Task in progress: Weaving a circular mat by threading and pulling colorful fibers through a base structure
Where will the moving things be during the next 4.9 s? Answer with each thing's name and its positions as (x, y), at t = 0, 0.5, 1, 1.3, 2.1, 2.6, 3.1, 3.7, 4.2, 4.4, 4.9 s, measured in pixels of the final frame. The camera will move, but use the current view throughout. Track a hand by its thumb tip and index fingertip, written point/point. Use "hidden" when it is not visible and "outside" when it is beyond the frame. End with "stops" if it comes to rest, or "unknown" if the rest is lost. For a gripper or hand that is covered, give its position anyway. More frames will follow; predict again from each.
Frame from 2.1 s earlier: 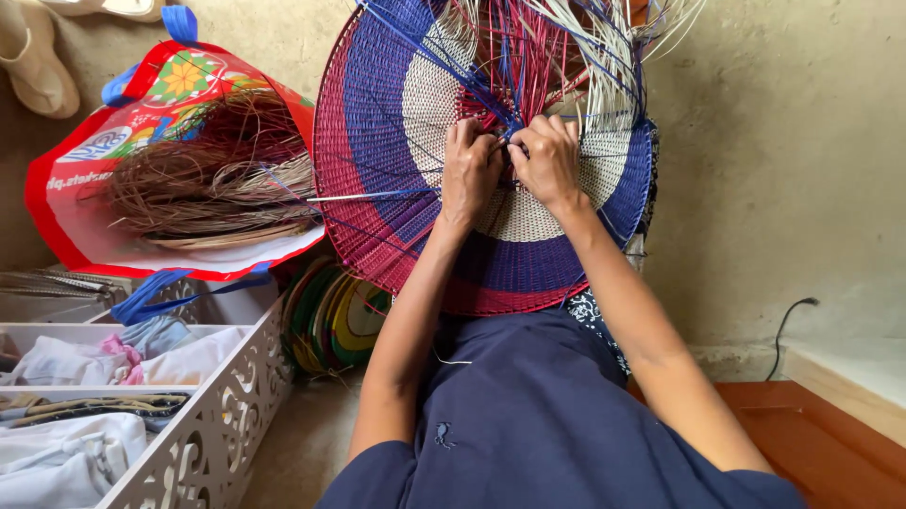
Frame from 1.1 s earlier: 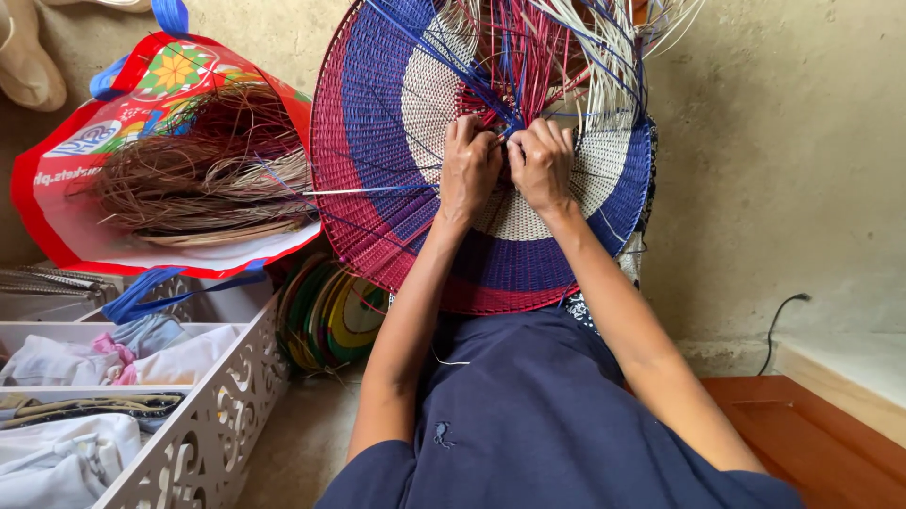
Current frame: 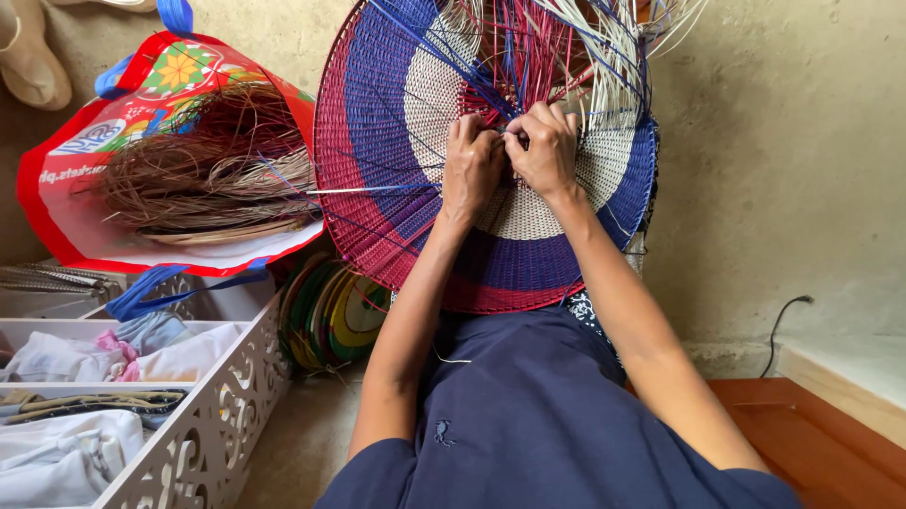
left hand: (502, 147)/(498, 142) (503, 147)/(497, 144) (502, 150)/(499, 143) (500, 149)/(497, 143) (501, 150)/(497, 143) (504, 144)/(508, 135) (505, 132)/(503, 127) (504, 126)/(498, 128) (495, 122)/(492, 125) (487, 114)/(484, 116) (487, 117)/(482, 116)

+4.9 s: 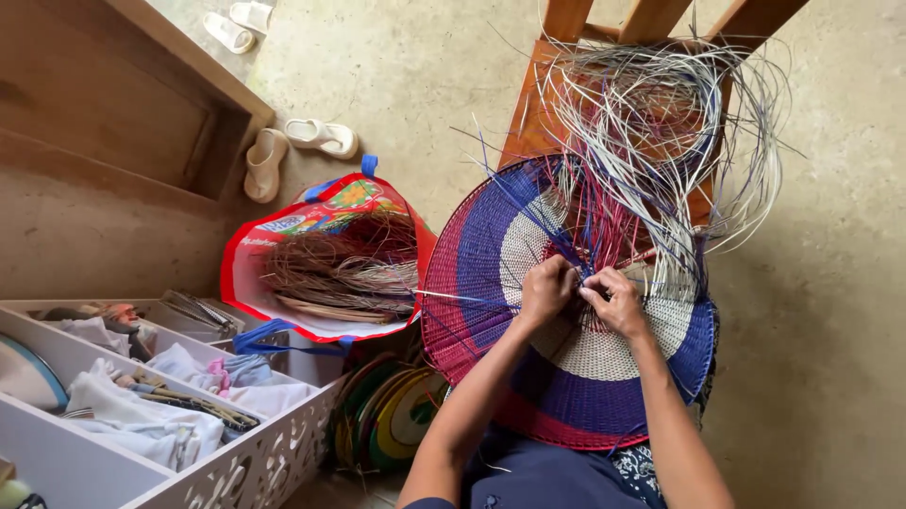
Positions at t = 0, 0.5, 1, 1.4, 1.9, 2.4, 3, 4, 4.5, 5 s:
left hand: (574, 273)/(570, 272) (575, 280)/(576, 276) (570, 258)/(571, 258) (597, 283)/(551, 226) (593, 267)/(588, 226) (601, 289)/(604, 291) (596, 298)/(594, 296) (588, 292)/(589, 290) (491, 244)/(491, 234) (572, 261)/(568, 259)
right hand: (581, 290)/(582, 287) (580, 297)/(583, 295) (579, 287)/(582, 288) (579, 292)/(584, 286) (603, 275)/(605, 277) (605, 285)/(609, 280) (605, 292)/(604, 291) (730, 262)/(730, 262) (563, 300)/(561, 301) (575, 391)/(578, 387)

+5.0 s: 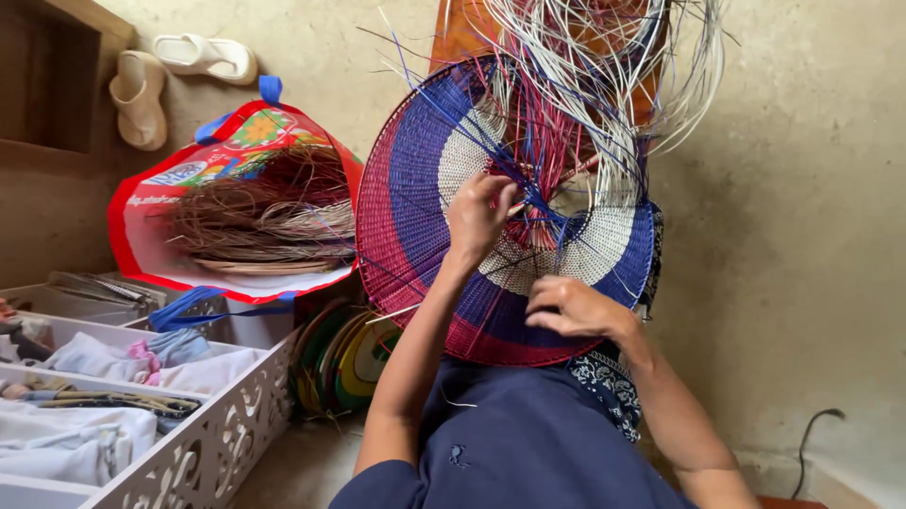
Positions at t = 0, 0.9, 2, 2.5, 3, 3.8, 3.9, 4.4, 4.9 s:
left hand: (515, 187)/(511, 184) (527, 220)/(521, 208) (401, 119)/(396, 120) (529, 218)/(526, 215) (522, 226)/(509, 219) (524, 220)/(516, 217) stops
right hand: (530, 319)/(532, 315) (546, 218)/(553, 217) (551, 208)/(549, 217) (544, 203)/(541, 200) (527, 196)/(532, 192) (536, 204)/(541, 200) stops

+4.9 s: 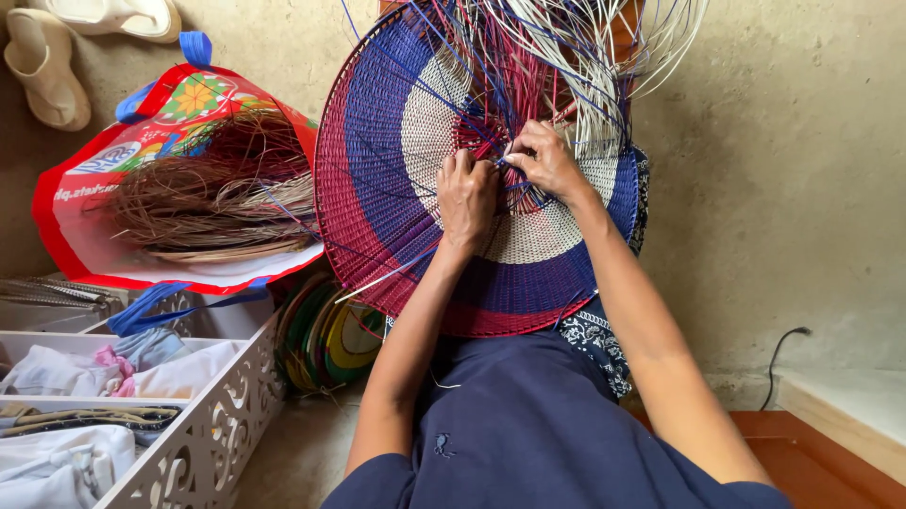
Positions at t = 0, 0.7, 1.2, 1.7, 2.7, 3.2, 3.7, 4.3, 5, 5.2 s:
left hand: (495, 177)/(488, 173) (497, 178)/(489, 176) (498, 171)/(488, 169) (496, 165)/(492, 170) (500, 175)/(494, 167) (503, 153)/(490, 159) (518, 183)/(508, 180) (507, 163)/(501, 164) (494, 158)/(493, 149) (494, 161)/(492, 154)
right hand: (507, 159)/(511, 157) (504, 151)/(512, 150) (502, 150)/(510, 151) (500, 152)/(507, 153) (504, 156)/(508, 168) (502, 173)/(499, 173) (508, 158)/(507, 161) (507, 198)/(509, 203) (504, 164)/(503, 151) (505, 164)/(505, 159)

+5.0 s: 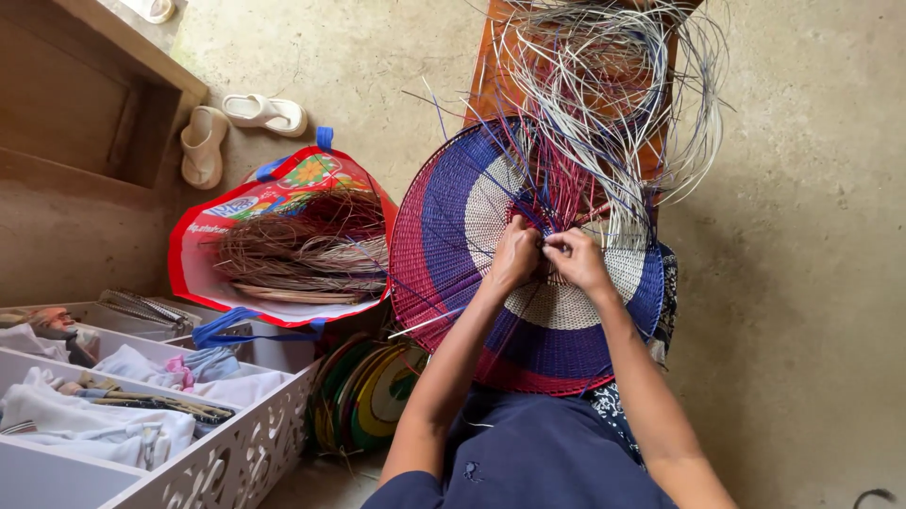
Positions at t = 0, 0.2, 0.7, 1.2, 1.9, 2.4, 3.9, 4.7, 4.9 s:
left hand: (537, 248)/(537, 241) (537, 251)/(536, 245) (538, 252)/(540, 247) (535, 251)/(540, 247) (538, 251)/(539, 241) (549, 254)/(537, 250) (559, 295)/(560, 291) (544, 264)/(542, 257) (540, 252)/(534, 248)
right hand: (545, 251)/(545, 241) (547, 255)/(548, 251) (553, 262)/(551, 255) (546, 254)/(545, 254) (549, 258)/(548, 256) (555, 258)/(550, 257) (546, 269)/(552, 271) (565, 285)/(561, 293) (544, 303)/(553, 301)

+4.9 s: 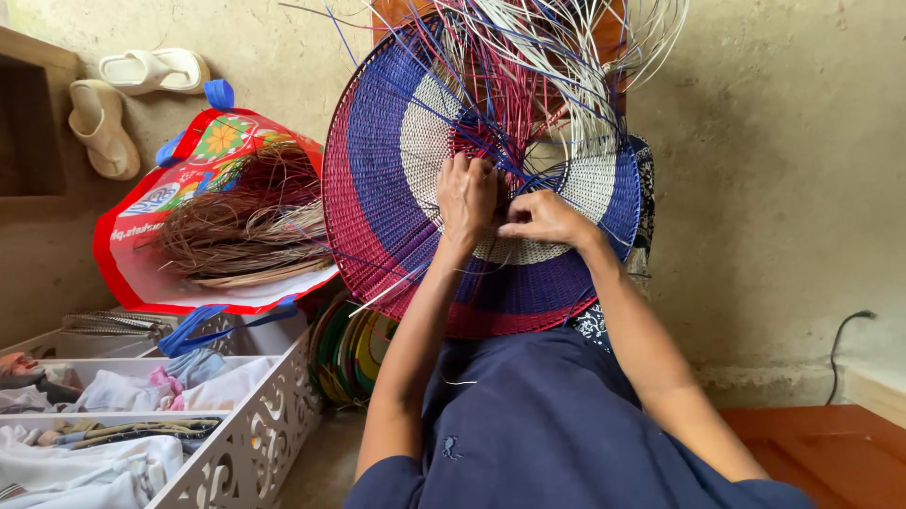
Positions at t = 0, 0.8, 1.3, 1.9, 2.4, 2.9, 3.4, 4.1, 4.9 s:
left hand: (490, 174)/(483, 171) (490, 170)/(484, 160) (496, 184)/(484, 172) (503, 175)/(484, 175) (501, 177)/(483, 175) (498, 177)/(482, 174) (504, 172)/(490, 170) (505, 171)/(496, 149) (426, 141)/(427, 141)
right hand: (503, 234)/(513, 228) (497, 213)/(499, 210) (513, 181)/(518, 175) (514, 181)/(516, 176) (511, 183)/(515, 181) (503, 177)/(505, 179) (515, 185)/(512, 180) (518, 195)/(511, 186) (513, 187)/(508, 179)

